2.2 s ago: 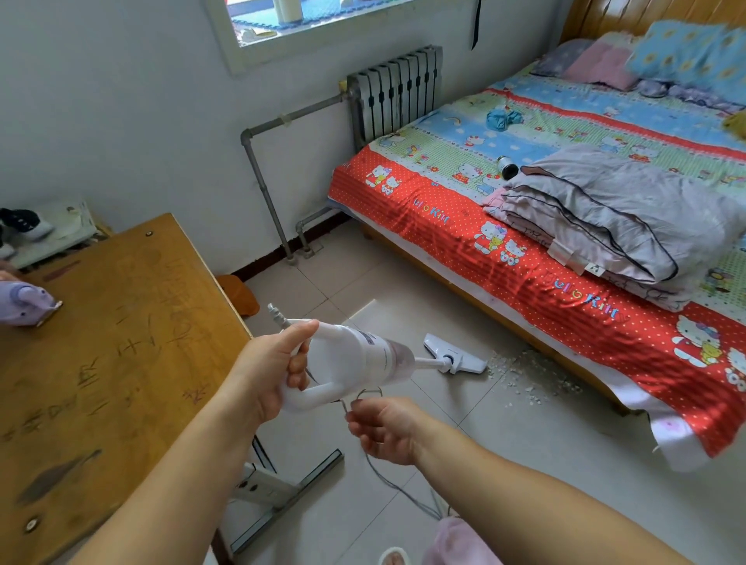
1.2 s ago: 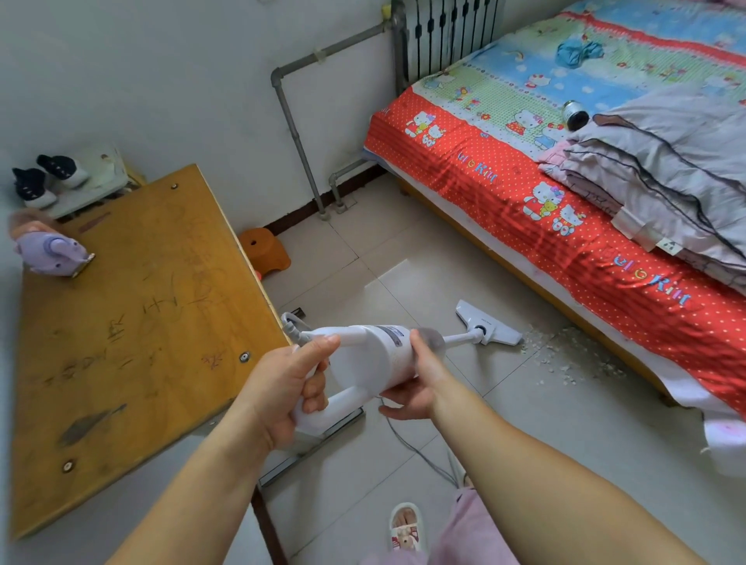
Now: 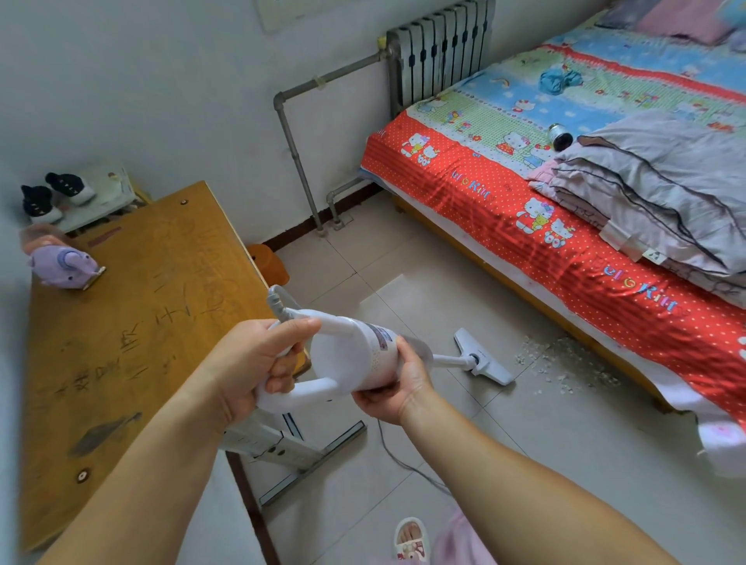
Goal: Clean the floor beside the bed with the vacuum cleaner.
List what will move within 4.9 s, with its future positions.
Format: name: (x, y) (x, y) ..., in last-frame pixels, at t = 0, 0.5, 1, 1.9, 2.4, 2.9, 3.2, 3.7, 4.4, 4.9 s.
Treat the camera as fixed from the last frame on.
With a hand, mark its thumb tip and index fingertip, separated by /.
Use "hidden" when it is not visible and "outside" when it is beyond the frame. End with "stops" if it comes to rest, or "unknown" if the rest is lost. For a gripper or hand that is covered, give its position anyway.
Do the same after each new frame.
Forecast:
white stick vacuum cleaner: (378, 356) (399, 344) (431, 329) (480, 305) (507, 294) (525, 287) (527, 286) (528, 299) (533, 319) (534, 330)
left hand: (321, 323)/(302, 348) (355, 316)/(333, 336) (398, 315)/(391, 320) (463, 302)/(452, 306) (486, 290)/(478, 291) (506, 287)/(493, 288) (499, 284)/(491, 286) (501, 291)/(496, 292) (505, 311)/(499, 315) (507, 326)/(495, 333)
right hand: (385, 329)/(364, 356) (410, 324)/(383, 346) (441, 325)/(408, 333) (490, 303)/(452, 315) (513, 295)/(472, 306) (529, 294)/(489, 295) (530, 292)/(492, 293) (533, 302)/(493, 309) (538, 304)/(516, 330) (536, 313)/(519, 340)

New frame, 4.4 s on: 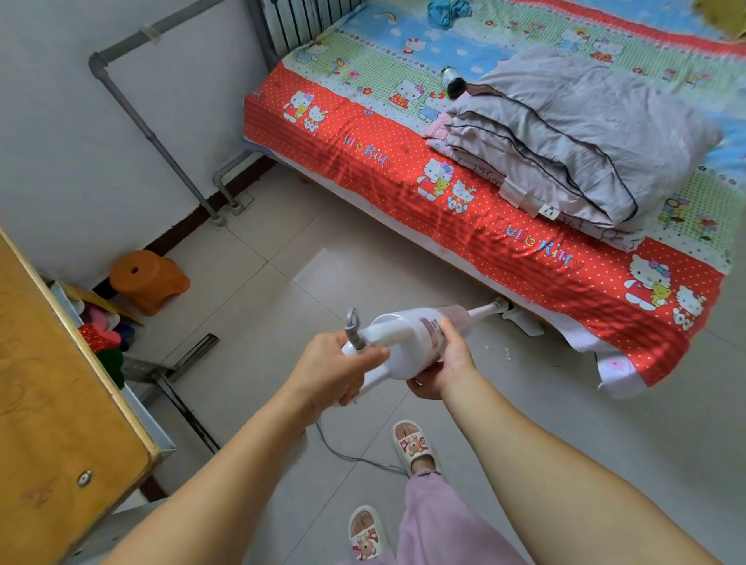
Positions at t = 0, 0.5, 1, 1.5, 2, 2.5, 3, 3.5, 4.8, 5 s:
white stick vacuum cleaner: (422, 339) (424, 352) (401, 372) (343, 410) (289, 468) (288, 517) (382, 488) (484, 468) outside outside
left hand: (381, 351)/(375, 357) (386, 369)/(371, 383) (352, 371)/(339, 389) (279, 417)/(261, 446) (196, 480)/(175, 527) (183, 533)/outside (324, 508)/(301, 541) (457, 496)/(438, 524) outside outside
right hand: (431, 311)/(416, 337) (430, 322)/(419, 350) (413, 337)/(401, 371) (359, 361)/(358, 400) (298, 405)/(294, 445) (297, 444)/(287, 475) (392, 427)/(367, 455) (478, 412)/(456, 438) (498, 551)/(471, 553) outside

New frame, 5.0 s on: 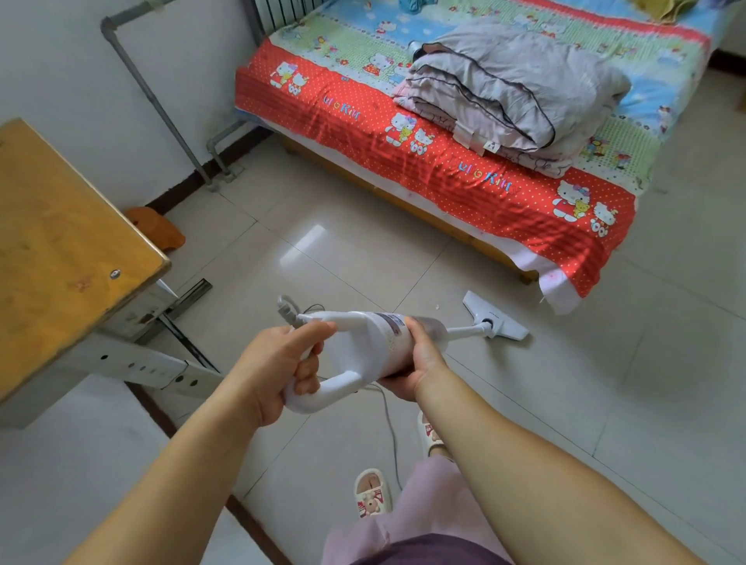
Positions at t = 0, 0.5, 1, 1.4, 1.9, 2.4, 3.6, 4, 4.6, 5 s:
white stick vacuum cleaner: (390, 343) (350, 332) (304, 335) (272, 358) (352, 341) (380, 338) (288, 413) (285, 401) (360, 345) (444, 344)
left hand: (332, 327)/(320, 346) (287, 322)/(276, 343) (215, 309)/(203, 341) (168, 326)/(154, 359) (297, 331)/(287, 355) (338, 331)/(330, 355) (158, 416)/(141, 450) (189, 391)/(156, 424) (310, 361)/(291, 349) (415, 341)/(403, 345)
right hand: (392, 312)/(382, 338) (354, 301)/(344, 326) (309, 304)/(309, 326) (279, 320)/(281, 349) (365, 313)/(363, 340) (402, 327)/(398, 355) (299, 368)/(299, 394) (299, 360)/(296, 386) (380, 328)/(351, 334) (466, 328)/(430, 340)

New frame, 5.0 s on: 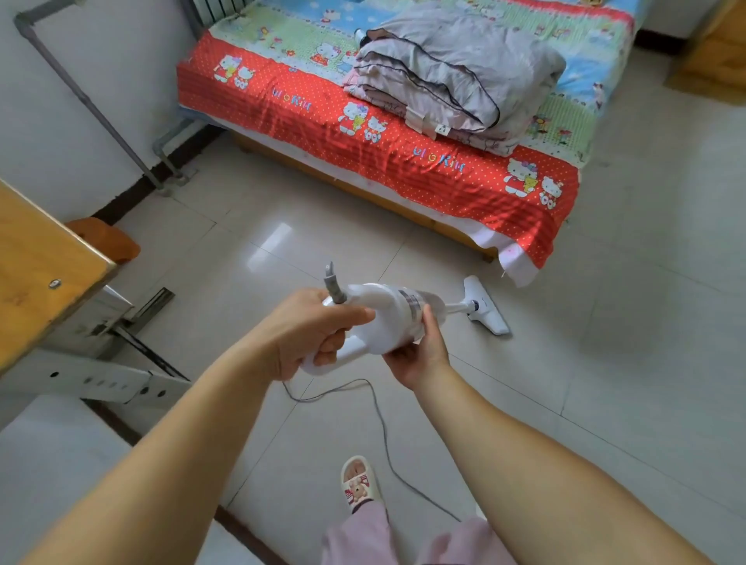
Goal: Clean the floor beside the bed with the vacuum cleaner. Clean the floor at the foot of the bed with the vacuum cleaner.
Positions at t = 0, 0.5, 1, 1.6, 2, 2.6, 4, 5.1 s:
white stick vacuum cleaner: (401, 317) (564, 347) (723, 377) (702, 448) (665, 455) (717, 435) outside outside
left hand: (368, 314)/(357, 319) (578, 371)/(575, 383) (705, 402)/(722, 419) (697, 493)/(715, 511) (726, 556)/(697, 535) outside outside outside
right hand: (424, 301)/(393, 318) (564, 335)/(565, 353) (685, 350)/(678, 348) (691, 468)/(676, 462) (624, 504)/(614, 506) (716, 508)/(716, 505) outside outside

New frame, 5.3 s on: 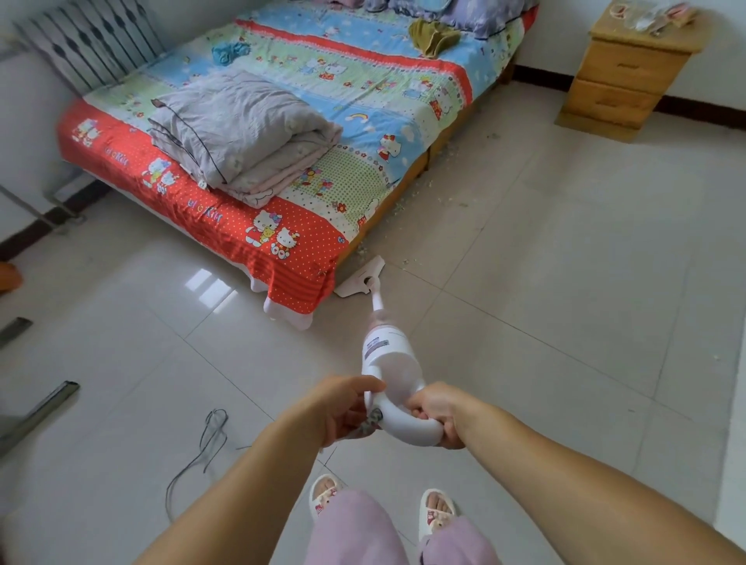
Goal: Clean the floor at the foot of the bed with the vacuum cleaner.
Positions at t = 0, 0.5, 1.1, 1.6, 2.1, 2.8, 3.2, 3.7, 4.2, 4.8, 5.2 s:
white stick vacuum cleaner: (385, 347) (381, 305) (375, 283) (366, 262) (375, 266) (368, 258) (373, 241) (375, 239) (386, 273) (397, 320) (393, 329)
left hand: (384, 391)/(379, 404) (378, 343)/(377, 359) (376, 323)/(373, 334) (364, 294)/(361, 305) (371, 295)/(367, 306) (360, 280)/(355, 293) (366, 265)/(363, 276) (369, 260)/(365, 272) (386, 295)/(380, 307) (397, 339)/(388, 351) (389, 347)/(372, 354)
right hand: (411, 406)/(411, 406) (408, 355)/(403, 355) (403, 333)/(401, 333) (389, 311)/(385, 309) (392, 317)/(389, 315) (379, 310)/(374, 306) (387, 287)/(385, 283) (390, 285)/(387, 280) (403, 329)/(398, 325) (402, 375)/(401, 375) (380, 386)/(381, 384)

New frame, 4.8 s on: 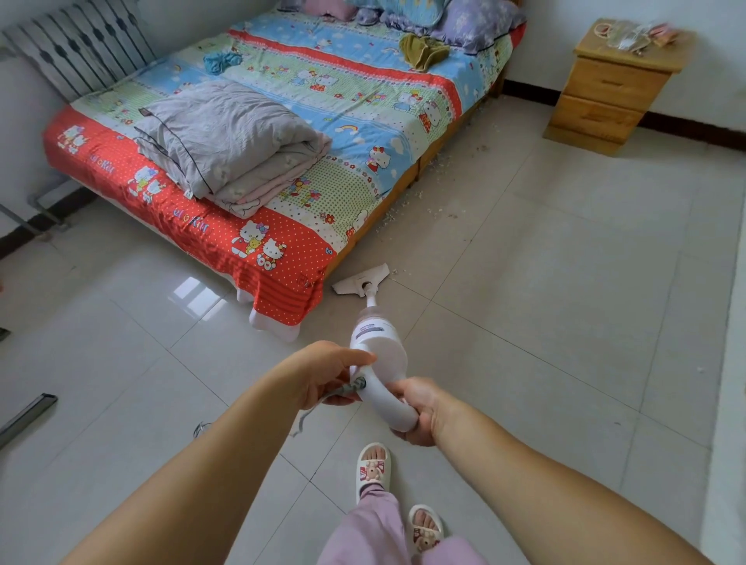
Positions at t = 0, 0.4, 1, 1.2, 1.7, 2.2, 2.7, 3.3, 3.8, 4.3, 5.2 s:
white stick vacuum cleaner: (375, 339) (370, 350) (383, 313) (382, 307) (379, 302) (367, 291) (378, 339) (387, 375) (371, 375) (383, 340) (371, 432)
left hand: (375, 360)/(365, 372) (365, 369)/(348, 375) (390, 322)/(372, 325) (389, 316)/(370, 319) (365, 325)/(358, 336) (345, 309)/(343, 316) (357, 364)/(347, 363) (374, 396)/(358, 401) (345, 395)/(331, 404) (358, 373)/(355, 381) (369, 460)/(349, 460)
right hand: (381, 396)/(379, 396) (357, 407)/(358, 406) (360, 367)/(362, 363) (365, 362)/(364, 359) (380, 360)/(375, 355) (355, 348)/(352, 343) (359, 405)/(358, 400) (358, 451)/(356, 432) (349, 454)/(343, 438) (383, 405)/(375, 398) (350, 508)/(353, 496)

